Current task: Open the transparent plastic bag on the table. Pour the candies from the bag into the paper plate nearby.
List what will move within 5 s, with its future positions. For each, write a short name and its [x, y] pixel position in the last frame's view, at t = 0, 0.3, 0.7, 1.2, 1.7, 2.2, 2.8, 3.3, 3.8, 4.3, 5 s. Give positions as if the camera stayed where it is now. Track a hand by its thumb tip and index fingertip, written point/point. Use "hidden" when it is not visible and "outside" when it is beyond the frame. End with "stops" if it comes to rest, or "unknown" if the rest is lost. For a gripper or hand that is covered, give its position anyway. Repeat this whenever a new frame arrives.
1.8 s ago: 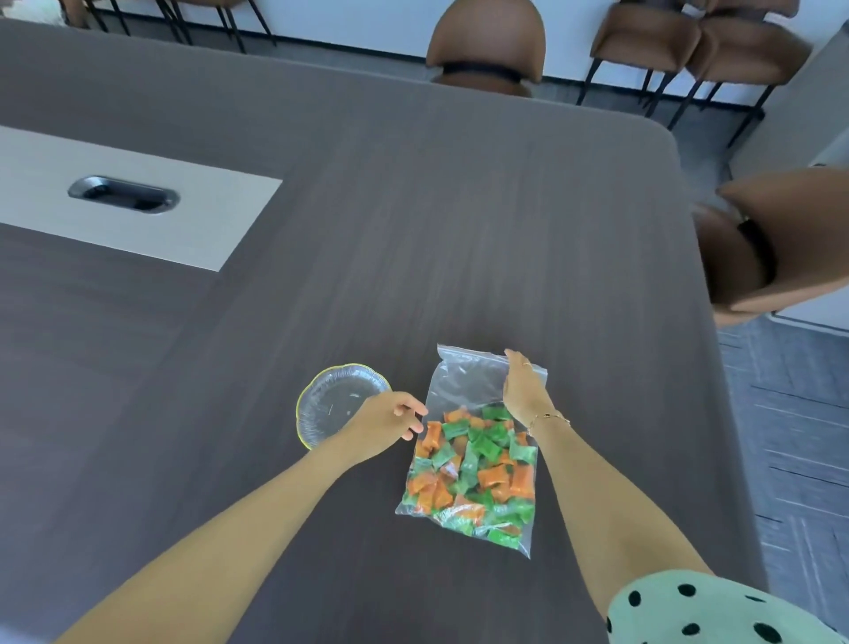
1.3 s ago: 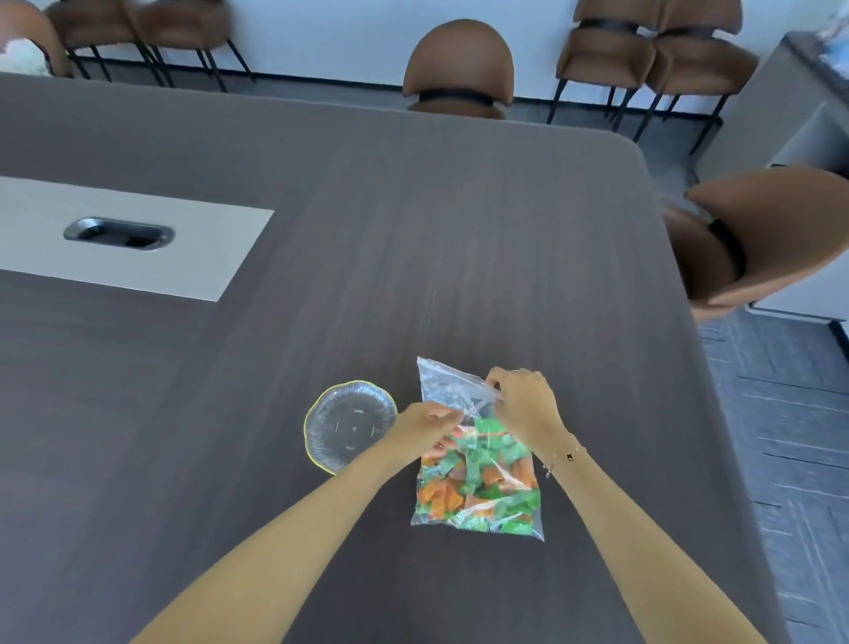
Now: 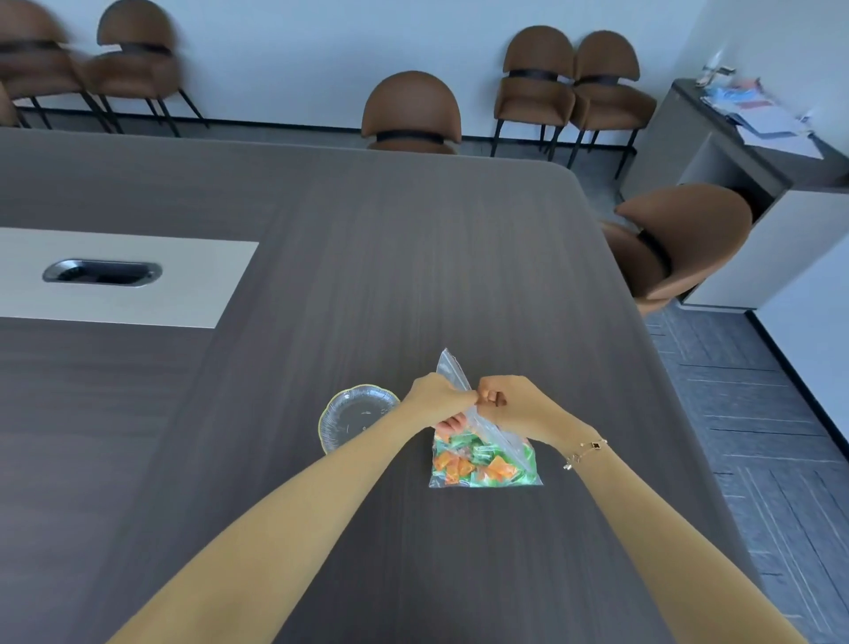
transparent plastic zip bag: [480, 438] [483, 442] [485, 446] [485, 423] [491, 408] [478, 413] [464, 414] [403, 412] [363, 445] [338, 453] [327, 442]
orange and green wrapped candies: [483, 461] [484, 462] [485, 464] [485, 456] [484, 456] [478, 457] [470, 463] [418, 448] [366, 477] [331, 478] [324, 454]
left hand: [464, 405]/[459, 408] [462, 401]/[465, 420] [463, 412]/[460, 428] [443, 388]/[431, 399] [432, 372]/[416, 378] [432, 371]/[420, 380] [425, 446]/[417, 413] [420, 456]/[425, 429] [368, 458]/[381, 462] [339, 456]/[344, 469] [348, 435]/[336, 452]
right hand: [485, 406]/[485, 413] [483, 413]/[486, 419] [486, 407]/[488, 423] [522, 350]/[531, 364] [555, 346]/[555, 345] [465, 445]/[511, 386] [458, 392]/[454, 409] [400, 420]/[395, 423] [370, 433]/[374, 450] [348, 451]/[353, 461] [348, 408]/[350, 431]

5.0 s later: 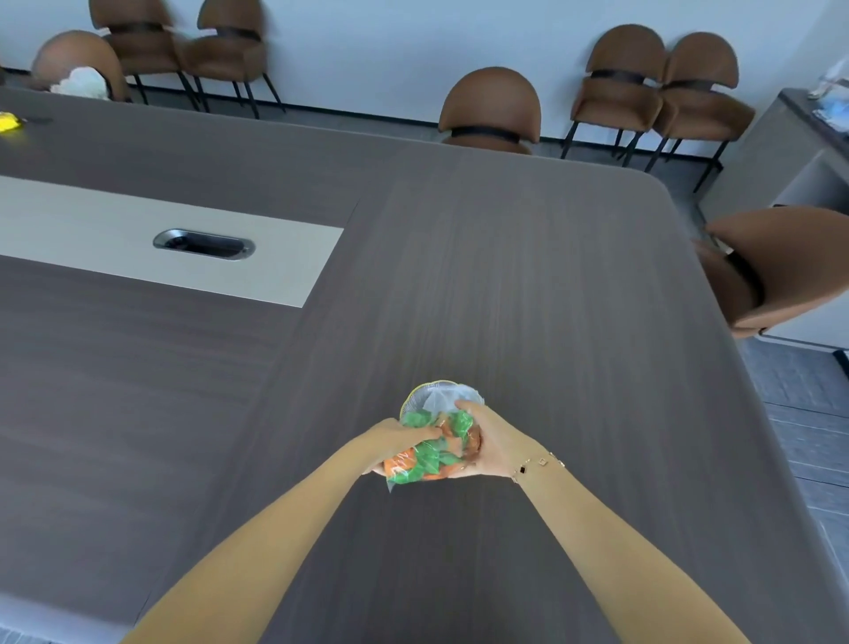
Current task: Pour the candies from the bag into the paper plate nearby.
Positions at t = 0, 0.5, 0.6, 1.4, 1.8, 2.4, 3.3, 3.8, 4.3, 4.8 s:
transparent plastic zip bag: [435, 436] [435, 426] [436, 425] [444, 414] [446, 405] [449, 392] [445, 380] [444, 372] [445, 361] [395, 331]
orange and green wrapped candies: [431, 446] [432, 435] [433, 433] [441, 419] stops
left hand: [446, 430]/[426, 444] [442, 409]/[412, 418] [444, 408]/[411, 414] [428, 397]/[422, 403] [430, 364]/[419, 375] [431, 340]/[427, 350] [430, 338]/[423, 342] [432, 334]/[426, 340] [427, 320]/[419, 323] [365, 272]/[366, 266]
right hand: [447, 404]/[440, 425] [462, 395]/[463, 426] [466, 398]/[466, 425] [491, 360]/[505, 386] [502, 343]/[519, 377] [510, 326]/[515, 362] [511, 321]/[510, 354] [515, 317]/[515, 352] [516, 301]/[513, 340] [455, 262]/[453, 289]

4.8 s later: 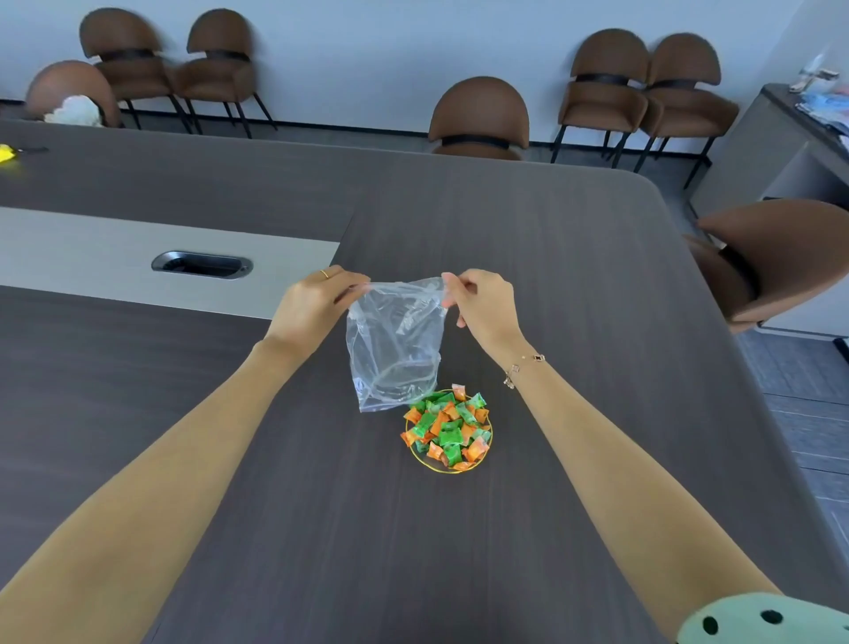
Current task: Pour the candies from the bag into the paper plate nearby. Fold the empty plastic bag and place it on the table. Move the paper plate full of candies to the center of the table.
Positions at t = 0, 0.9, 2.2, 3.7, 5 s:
transparent plastic zip bag: [395, 343] [357, 397] [355, 406] stops
small gold-rimmed plate: [448, 433] [448, 433] [448, 433] [481, 295] [478, 297]
orange and green wrapped candies: [448, 429] [448, 429] [448, 429] [481, 292] [478, 294]
left hand: [364, 287]/[364, 281] [317, 436]/[319, 433] [387, 416]/[393, 424] [450, 283]/[454, 288] [449, 288]/[452, 292]
right hand: [452, 273]/[451, 300] [373, 442]/[379, 431] [511, 419]/[504, 413] [520, 304]/[508, 307] [512, 299]/[505, 301]

